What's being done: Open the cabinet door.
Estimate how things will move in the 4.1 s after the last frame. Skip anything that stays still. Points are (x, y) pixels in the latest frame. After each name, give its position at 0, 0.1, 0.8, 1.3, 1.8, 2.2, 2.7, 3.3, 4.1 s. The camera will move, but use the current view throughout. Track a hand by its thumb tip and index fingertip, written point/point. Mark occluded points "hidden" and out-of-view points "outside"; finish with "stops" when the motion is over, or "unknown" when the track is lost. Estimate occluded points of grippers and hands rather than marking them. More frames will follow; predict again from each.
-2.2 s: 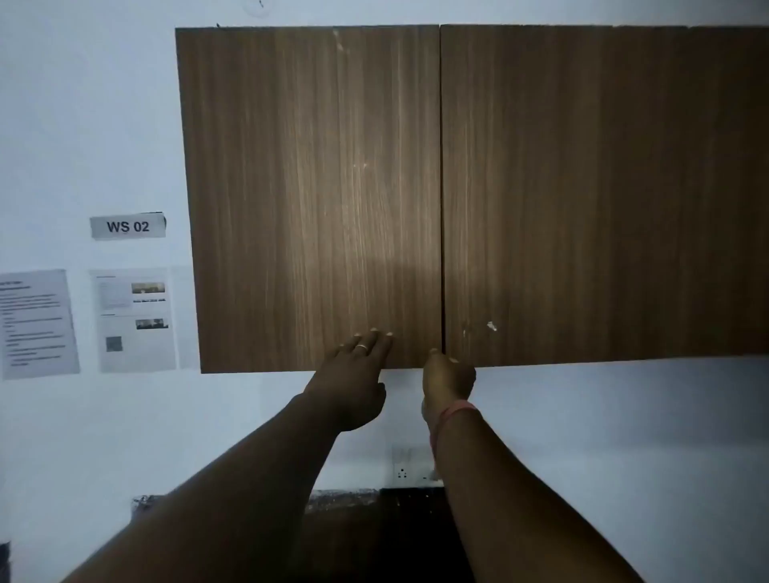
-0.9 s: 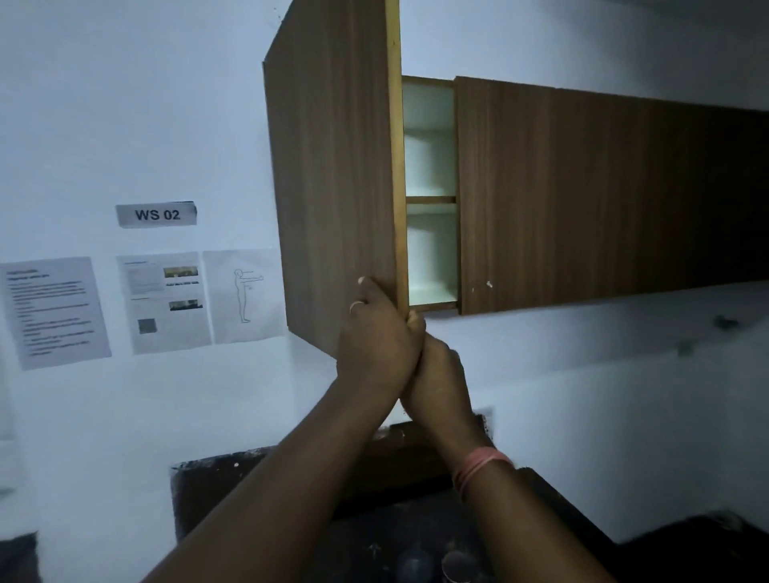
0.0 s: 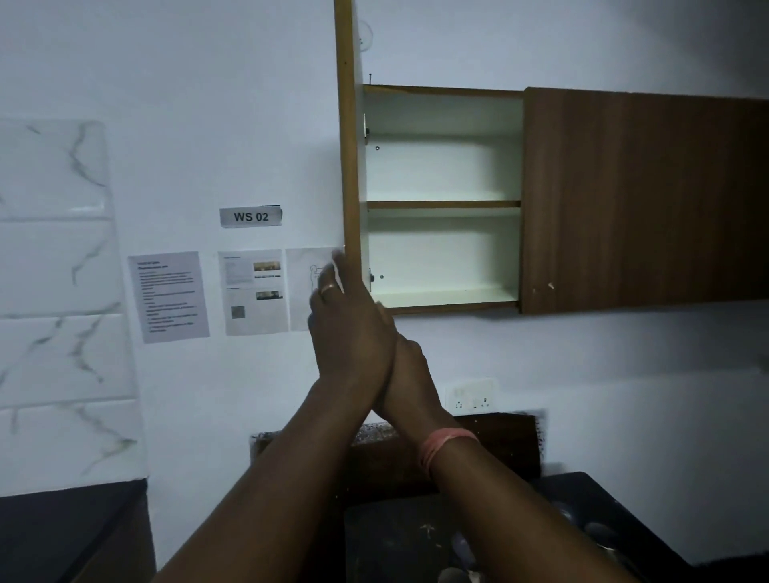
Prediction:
wooden cabinet door: (351, 162) (349, 163) (264, 202) stops
wooden cabinet door: (579, 201) (579, 201) (579, 201) (585, 208) (617, 193) (683, 182) outside outside outside
left hand: (376, 305)/(343, 261) (393, 277)/(378, 227) (529, 273)/(527, 267) (544, 259)/(527, 258) (610, 259)/(602, 258) (698, 265)/(701, 274) outside outside (711, 353)/(696, 328)
right hand: (353, 353)/(360, 338) (369, 342)/(370, 323) (545, 273)/(541, 275) (560, 270)/(552, 268) (596, 238)/(617, 229) (697, 244)/(705, 239) outside outside (719, 354)/(713, 331)

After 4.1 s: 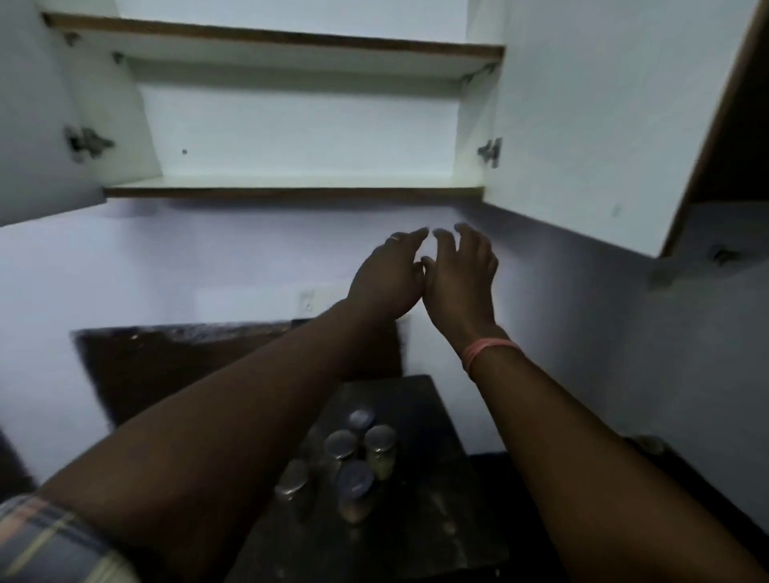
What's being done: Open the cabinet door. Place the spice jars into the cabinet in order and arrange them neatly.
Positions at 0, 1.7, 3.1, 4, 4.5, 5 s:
steel-lidded jar of orange chilli powder: hidden (169, 458) (179, 225) (185, 159) (172, 159) (167, 156)
left hand: (420, 262)/(422, 227) (143, 446)/(155, 445) (145, 223)/(153, 210) (166, 159)/(165, 146) (158, 166)/(158, 155) (148, 165)/(149, 169)
right hand: (433, 263)/(442, 233) (161, 457)/(174, 429) (183, 235)/(190, 218) (181, 168)/(194, 156) (171, 165)/(181, 154) (168, 166)/(182, 163)

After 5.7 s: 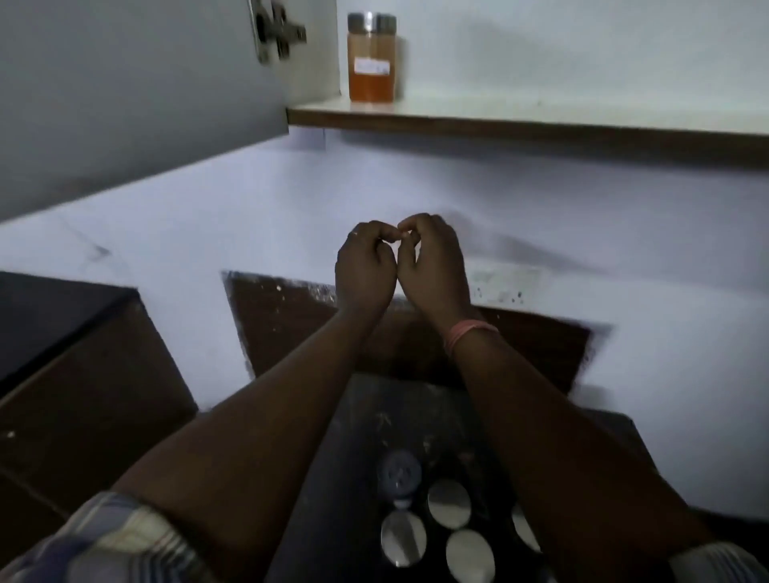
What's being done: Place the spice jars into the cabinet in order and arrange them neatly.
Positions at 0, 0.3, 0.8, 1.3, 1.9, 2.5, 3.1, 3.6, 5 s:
steel-lidded jar of black pepper: (402, 541) (402, 541) (395, 557) (395, 414) (416, 242) (473, 63) (476, 25) (449, 45) (424, 36)
left hand: (375, 252)/(395, 239) (395, 405)/(405, 401) (379, 549)/(389, 536) (384, 391)/(399, 402) (400, 247)/(427, 249) (431, 109)/(429, 84) (438, 76)/(436, 35) (427, 87)/(428, 85) (398, 58)/(397, 58)
right hand: (413, 243)/(404, 237) (411, 397)/(406, 386) (392, 580)/(405, 521) (401, 385)/(424, 369) (464, 263)/(449, 255) (473, 141)/(480, 112) (451, 97)/(483, 65) (445, 89)/(452, 85) (406, 88)/(425, 74)

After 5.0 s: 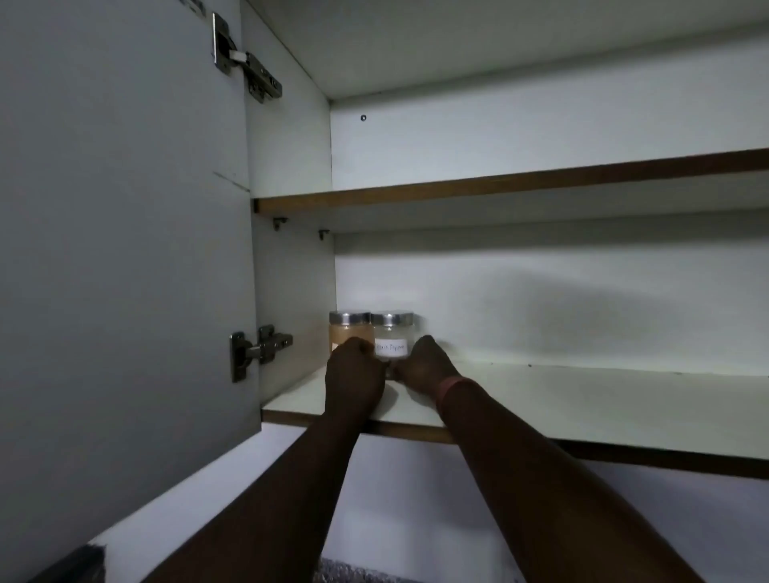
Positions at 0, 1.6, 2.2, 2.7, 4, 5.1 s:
steel-lidded jar of cloves: hidden hidden outside outside outside (492, 357)
left hand: (373, 353)/(374, 350) outside outside outside outside (465, 391)/(462, 364)
right hand: (385, 372)/(406, 353) outside outside outside outside (486, 396)/(521, 360)

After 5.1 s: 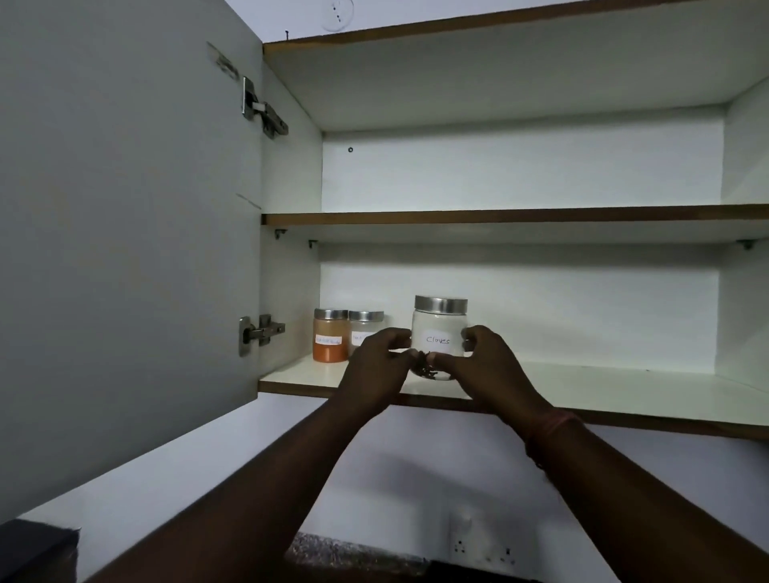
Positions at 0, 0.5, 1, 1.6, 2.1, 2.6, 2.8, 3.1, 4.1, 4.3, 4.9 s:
steel-lidded jar of cloves: (439, 338) (414, 336) (404, 338) stops
steel-lidded jar of cinnamon: outside outside outside outside outside outside outside outside (433, 570) (426, 536) (443, 470)
left hand: (415, 353)/(415, 338) (398, 360)/(408, 342) (397, 357)/(399, 347) (397, 369)/(410, 349) outside outside outside outside (412, 566)/(432, 561) (396, 537)/(423, 538) (421, 459)/(418, 427)
right hand: (428, 357)/(454, 336) (413, 352)/(425, 339) (400, 353)/(415, 346) (419, 354)/(421, 351) outside outside outside outside outside/(451, 565) (448, 551)/(445, 531) (452, 493)/(454, 464)

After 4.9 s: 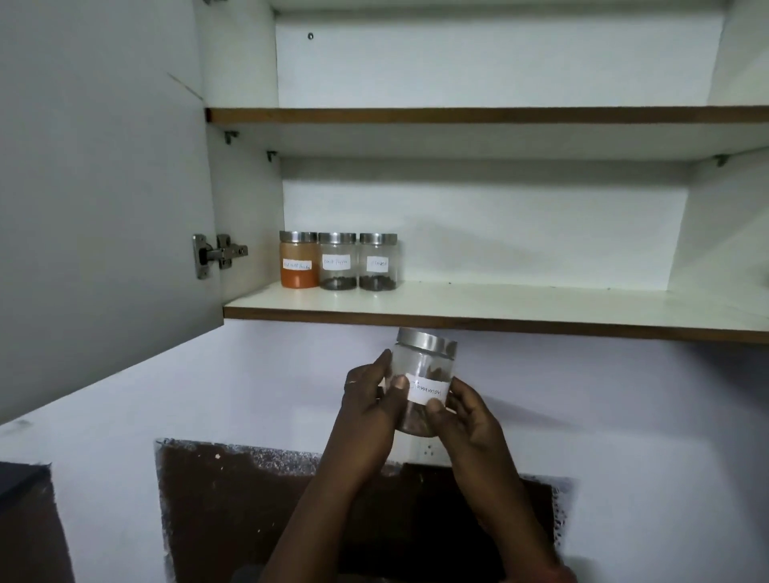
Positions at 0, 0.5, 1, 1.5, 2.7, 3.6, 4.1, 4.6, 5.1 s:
steel-lidded jar of cinnamon: (421, 382) (441, 260) (434, 257) (419, 258) stops
steel-lidded jar of pale green spice: outside outside outside outside outside outside outside outside (538, 497)
left hand: (399, 372)/(395, 342) (415, 258)/(418, 249) (419, 280)/(428, 268) (412, 273)/(410, 274) (449, 384)/(465, 352) outside outside outside (532, 507)/(532, 492)
right hand: (431, 401)/(432, 375) (433, 280)/(450, 256) (428, 270)/(439, 260) (420, 268)/(429, 262) (489, 362)/(483, 360) outside outside outside (585, 528)/(580, 501)

